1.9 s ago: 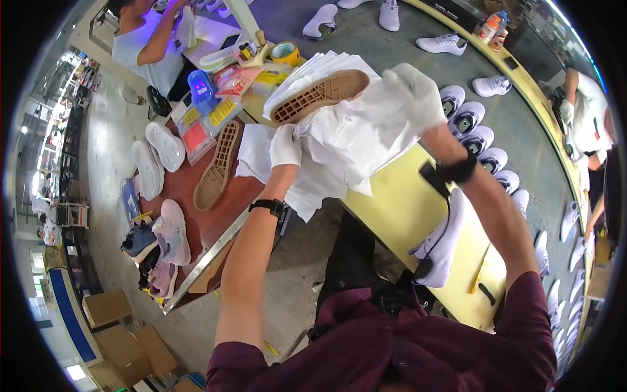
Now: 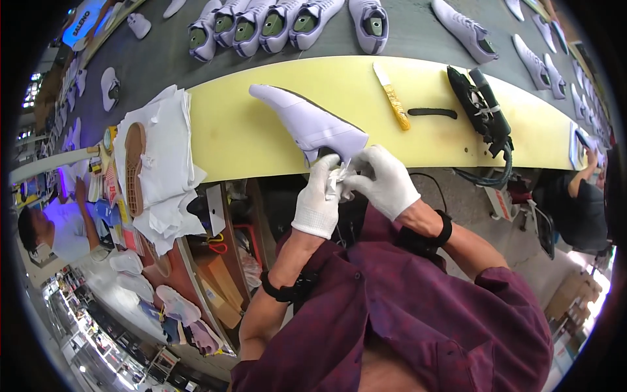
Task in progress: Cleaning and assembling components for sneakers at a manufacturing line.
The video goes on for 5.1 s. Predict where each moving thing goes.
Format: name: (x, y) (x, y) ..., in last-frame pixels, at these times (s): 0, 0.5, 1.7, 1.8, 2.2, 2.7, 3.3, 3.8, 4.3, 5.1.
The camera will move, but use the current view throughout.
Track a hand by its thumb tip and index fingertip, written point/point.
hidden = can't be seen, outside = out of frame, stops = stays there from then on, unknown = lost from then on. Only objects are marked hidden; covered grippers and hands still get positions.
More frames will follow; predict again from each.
lavender sneaker: (312, 122) (312, 120) (323, 105) (321, 103) (314, 99) (316, 99) (315, 101) (317, 101) (317, 101) (300, 90)
yellow-handled knife: (392, 97) (389, 88) (368, 135) (365, 133) (360, 121) (353, 119) (364, 119) (356, 122) (351, 120) hidden
white tissue paper piece: (338, 179) (332, 158) (346, 120) (346, 117) (342, 117) (341, 116) hidden hidden hidden hidden
left hand: (340, 181)/(336, 159) (319, 151)/(320, 142) (337, 126)/(318, 84) (338, 124)/(318, 84) (335, 117)/(320, 84) (334, 121)/(321, 83) (336, 121)/(318, 77) (335, 126)/(316, 78) (336, 124)/(314, 77) (299, 98)/(289, 77)
right hand: (349, 181)/(351, 173) (392, 107)/(402, 96) (376, 142)/(381, 153) (372, 139)/(374, 152) (362, 125)/(369, 137) (356, 121)/(359, 136) (370, 125)/(380, 133) (360, 127)/(368, 139) (356, 125)/(355, 146) (337, 96)/(318, 59)

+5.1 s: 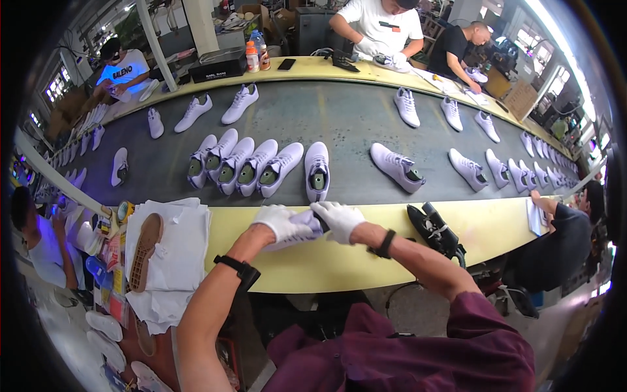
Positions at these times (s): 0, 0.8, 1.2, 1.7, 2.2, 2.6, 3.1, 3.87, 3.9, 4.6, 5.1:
lavender sneaker: (299, 228) (278, 245) (273, 243) (161, 165) (150, 169) stops
lavender sneaker: (201, 162) (201, 162) (201, 162) (201, 162) (190, 165) (249, 170) (277, 206) (292, 238) (292, 238) (298, 235) (303, 246)
lavender sneaker: (221, 152) (221, 152) (221, 152) (221, 152) (213, 157) (272, 157) (295, 162) stops
lavender sneaker: (235, 166) (235, 166) (235, 166) (235, 166) (235, 166) (294, 172) (316, 172) stops
lavender sneaker: (257, 167) (257, 167) (257, 167) (257, 167) (257, 167) (319, 169) (338, 171) stops
lavender sneaker: (280, 169) (280, 169) (280, 169) (280, 169) (280, 169) (340, 169) (359, 171) stops
lavender sneaker: (316, 171) (316, 171) (316, 171) (316, 171) (309, 160) (372, 147) (379, 153) stops
left hand: (300, 235)/(293, 217) (275, 264)/(274, 251) (286, 263)/(261, 254) (156, 163)/(155, 164) (208, 172)/(206, 162) (260, 183)/(244, 167) (259, 219)/(275, 213) (301, 271)/(273, 255) (301, 270)/(274, 255) (310, 269)/(284, 252) (284, 275)/(301, 282)
right hand: (327, 235)/(316, 207) (293, 261)/(293, 255) (298, 279)/(292, 255) (316, 189)/(313, 173) (311, 193)/(308, 190) (380, 173)/(377, 171) (355, 236)/(351, 230) (302, 263)/(298, 255) (300, 264)/(296, 257) (306, 265)/(302, 260) (430, 197)/(438, 189)

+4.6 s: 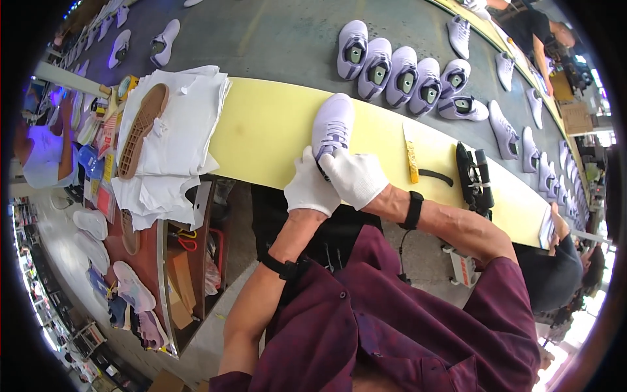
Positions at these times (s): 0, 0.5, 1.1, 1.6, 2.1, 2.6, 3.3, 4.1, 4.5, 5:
lavender sneaker: (332, 132) (333, 146) (329, 144) (335, 154) (334, 150) (352, 156) (337, 140) (330, 146) (296, 137) (296, 147)
black corded hand iron: (475, 177) (474, 181) (407, 176) (379, 170) (428, 188) (444, 174) (472, 188) (477, 187) stops
left hand: (336, 177)/(310, 148) (303, 175)/(318, 188) (298, 171)/(290, 167) (312, 152)/(321, 152) (308, 129)/(343, 131) (335, 130)/(363, 132) (345, 173)/(313, 137) (334, 196)/(318, 162) (314, 170)/(303, 173) (325, 181)/(331, 192)
right hand: (337, 171)/(333, 163) (478, 148)/(488, 144) (399, 168)/(408, 160) (363, 162)/(378, 158) (408, 209)/(429, 196) (418, 191)/(441, 182) (463, 165)/(473, 164) (350, 176)/(349, 172) (325, 198)/(318, 178) (320, 224)/(316, 216)

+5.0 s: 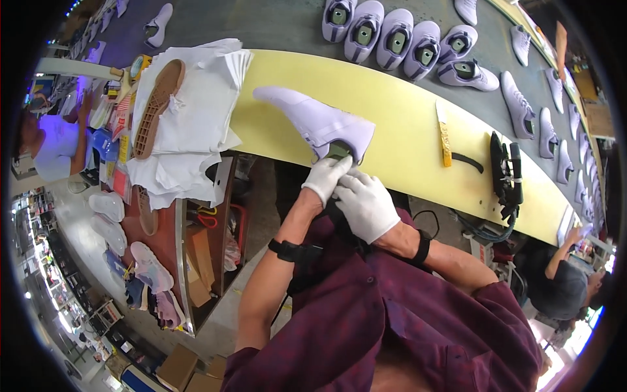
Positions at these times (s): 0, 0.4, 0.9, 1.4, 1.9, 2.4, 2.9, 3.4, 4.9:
white tissue paper piece: hidden hidden (173, 152) (172, 155) (170, 155) (177, 142) (175, 136) (179, 131) (256, 148)
left hand: (348, 158)/(355, 170) (306, 180)/(312, 183) (172, 190)/(170, 186) (169, 177)/(164, 166) (164, 174)/(153, 159) (181, 146)/(176, 141) (181, 151)/(180, 145) (187, 156)/(178, 156) (210, 165)/(193, 155)
right hand: (342, 204)/(339, 195) (336, 200)/(329, 196) (206, 154)/(200, 147) (174, 154)/(165, 146) (166, 144)/(164, 141) (184, 152)/(182, 145) (187, 149)/(188, 142) (188, 138)/(187, 137) (257, 173)/(272, 166)

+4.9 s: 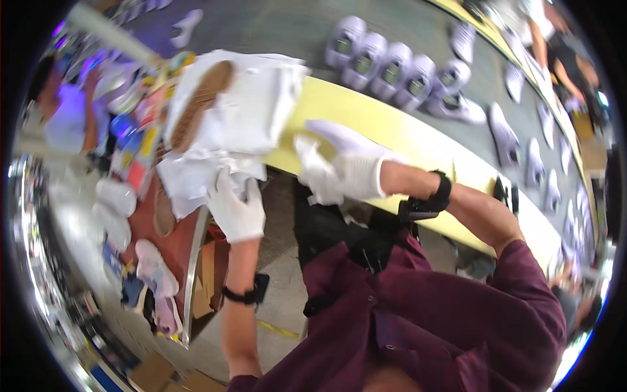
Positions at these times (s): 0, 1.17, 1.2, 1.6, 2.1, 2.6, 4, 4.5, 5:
lavender sneaker: (351, 142) (351, 142) (351, 142) (400, 155) (396, 149) (398, 146) (397, 129) stops
yellow-handled knife: (453, 183) (453, 183) (453, 183) (453, 183) (451, 161) (398, 179) (397, 177) (393, 162) (398, 158)
white tissue paper piece: (315, 169) (395, 200) (393, 200) (390, 184) (389, 162) (389, 160) hidden hidden hidden
left hand: (256, 178)/(239, 165) (382, 213)/(392, 193) (383, 215)/(393, 195) (377, 192)/(375, 184) (382, 169)/(374, 134) (375, 174)/(373, 124) (378, 167)/(371, 121) stops
right hand: (313, 191)/(322, 187) (387, 197)/(382, 199) (385, 197)/(381, 197) (439, 177)/(444, 173) (448, 177)/(446, 178) (402, 189)/(403, 191) (397, 187)/(396, 197) (393, 172)/(391, 182) (401, 162)/(401, 172)

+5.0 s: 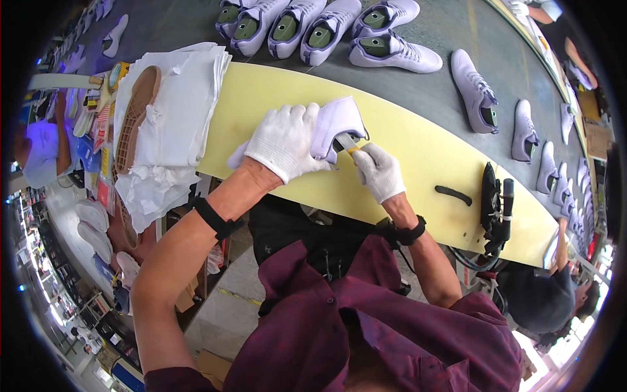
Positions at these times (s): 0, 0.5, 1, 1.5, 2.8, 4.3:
lavender sneaker: (313, 130) (314, 137) (324, 130) (320, 119) (330, 136) (270, 111)
yellow-handled knife: (352, 149) (350, 159) (362, 153) hidden (438, 157) (438, 157)
left hand: (325, 164)/(310, 105) (323, 169)/(313, 111) (330, 161)/(325, 99) (321, 154)/(330, 96) (317, 147)/(301, 121) (238, 118)/(253, 103)
right hand: (358, 151)/(359, 163) (362, 163)/(363, 162) (362, 165)/(365, 164) (412, 158)/(424, 150) (330, 194)/(332, 195) (364, 180)/(362, 188)

